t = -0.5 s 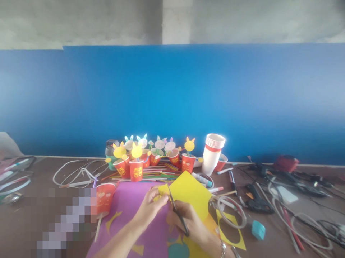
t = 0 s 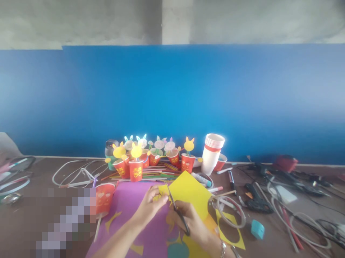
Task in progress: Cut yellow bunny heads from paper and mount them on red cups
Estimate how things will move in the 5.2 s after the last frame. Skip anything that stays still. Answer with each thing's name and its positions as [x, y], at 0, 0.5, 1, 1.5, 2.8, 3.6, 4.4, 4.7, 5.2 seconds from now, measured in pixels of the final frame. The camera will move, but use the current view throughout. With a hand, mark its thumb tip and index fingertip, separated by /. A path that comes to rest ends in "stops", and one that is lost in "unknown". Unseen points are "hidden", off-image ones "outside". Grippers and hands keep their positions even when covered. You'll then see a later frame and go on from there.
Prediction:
left hand: [168, 195]/[170, 197] [168, 195]/[170, 197] [167, 194]/[169, 200] [166, 193]/[167, 200] [168, 195]/[168, 203] [168, 195]/[168, 201] [168, 194]/[170, 199] [169, 196]/[169, 204] [169, 195]/[168, 203]

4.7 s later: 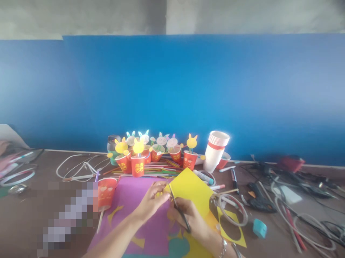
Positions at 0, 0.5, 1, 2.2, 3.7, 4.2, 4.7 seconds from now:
left hand: [171, 193]/[171, 200] [170, 192]/[170, 199] [169, 191]/[169, 198] [168, 192]/[169, 199] [168, 191]/[166, 194] [167, 190]/[165, 196] [165, 191]/[163, 195]

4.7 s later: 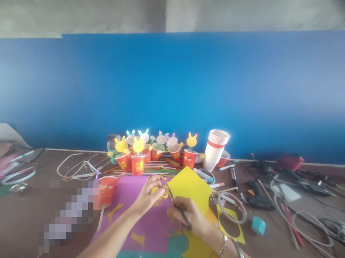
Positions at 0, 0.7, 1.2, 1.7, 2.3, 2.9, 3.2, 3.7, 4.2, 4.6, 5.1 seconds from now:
black-handled scissors: [176, 204] [176, 204] [176, 204] [182, 198] [176, 198] [182, 189] [184, 188] [186, 191] [182, 189] [181, 189] [179, 187]
small yellow paper piece: [160, 192] [159, 192] [159, 192] [162, 195] [160, 196] [166, 196] [169, 194] stops
red paper cup with straw arms: [107, 191] [107, 191] [107, 191] [107, 191] [107, 191] [107, 191] [107, 191] [107, 191] [106, 188] [127, 196] [142, 192]
left hand: [165, 189]/[163, 193] [164, 188]/[163, 192] [164, 188]/[163, 193] [160, 201]/[158, 205] [151, 194]/[154, 189] [161, 190]/[163, 192] [160, 183]/[164, 180] [119, 178]/[113, 165] [113, 181]/[97, 165] [131, 192]/[124, 167] [146, 188]/[134, 168]
right hand: [167, 209]/[177, 217] [167, 209]/[175, 216] [168, 211]/[177, 218] [175, 197]/[176, 198] [181, 206]/[172, 194] [185, 195]/[183, 187] [185, 192]/[186, 187] [183, 196]/[189, 191] [185, 192]/[184, 189] [185, 192]/[184, 192] [177, 202]/[168, 194]

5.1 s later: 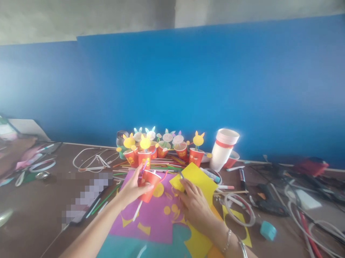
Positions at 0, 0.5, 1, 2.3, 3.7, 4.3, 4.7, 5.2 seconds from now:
red paper cup with straw arms: [148, 187] [144, 186] [150, 189] [170, 212] [164, 207] stops
white tape roll: [220, 198] [220, 198] [220, 198] [220, 198] [219, 191] [184, 176] [180, 181] [180, 180]
left hand: [152, 183]/[141, 164] [146, 183]/[138, 165] [154, 189]/[144, 166] [180, 194]/[180, 194] [161, 175]/[159, 173] [179, 200]/[185, 179] [173, 183]/[172, 170] [174, 187]/[175, 177]
right hand: [181, 200]/[173, 191] [177, 216]/[178, 213] [178, 195]/[175, 194] [179, 188]/[177, 192] [219, 177]/[218, 182] [184, 189]/[182, 193] [181, 195]/[177, 199] [182, 195]/[178, 201]

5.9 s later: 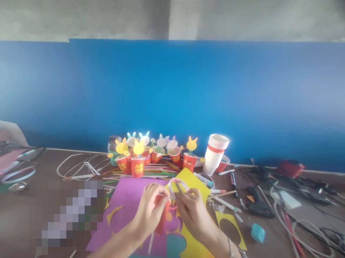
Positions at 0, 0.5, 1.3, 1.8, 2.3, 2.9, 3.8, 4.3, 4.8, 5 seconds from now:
white tape roll: [178, 191] [177, 196] [212, 196] [212, 200] stops
left hand: [167, 195]/[167, 199] [165, 203]/[168, 203] [156, 177]/[154, 174] [159, 180]/[161, 176] [157, 180]/[152, 171] [165, 193]/[166, 186] [167, 186]/[164, 194] [166, 188]/[164, 193] [163, 188]/[159, 192] [168, 191]/[163, 195]
right hand: [180, 199]/[176, 210] [177, 198]/[186, 217] [220, 191]/[216, 195] [167, 186]/[168, 190] [163, 191]/[167, 181] [166, 183]/[170, 178] [168, 189]/[168, 192] [167, 190]/[171, 191] [171, 185]/[169, 192] [167, 193]/[167, 195]

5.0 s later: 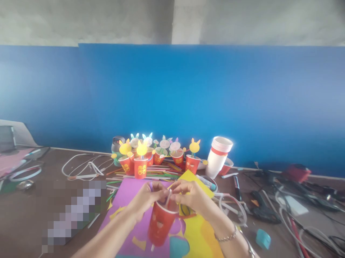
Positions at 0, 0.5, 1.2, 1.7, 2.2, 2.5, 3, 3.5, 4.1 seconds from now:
red paper cup with straw arms: [162, 223] [164, 223] [165, 218] [161, 214] [158, 201] [160, 202] [163, 203] [160, 200] [160, 219]
left hand: [172, 192]/[167, 196] [170, 189]/[167, 196] [167, 192]/[168, 193] [167, 194]/[164, 196] [162, 190]/[166, 193] [161, 192]/[167, 196] [160, 194]/[165, 197] [162, 191]/[168, 191] [167, 195]/[167, 193]
right hand: [171, 194]/[170, 197] [171, 194]/[168, 197] [170, 189]/[169, 194] [171, 189]/[170, 194] [169, 189]/[165, 194] [167, 188]/[166, 196] [167, 189]/[164, 195] [171, 189]/[168, 193] [178, 182]/[175, 184]

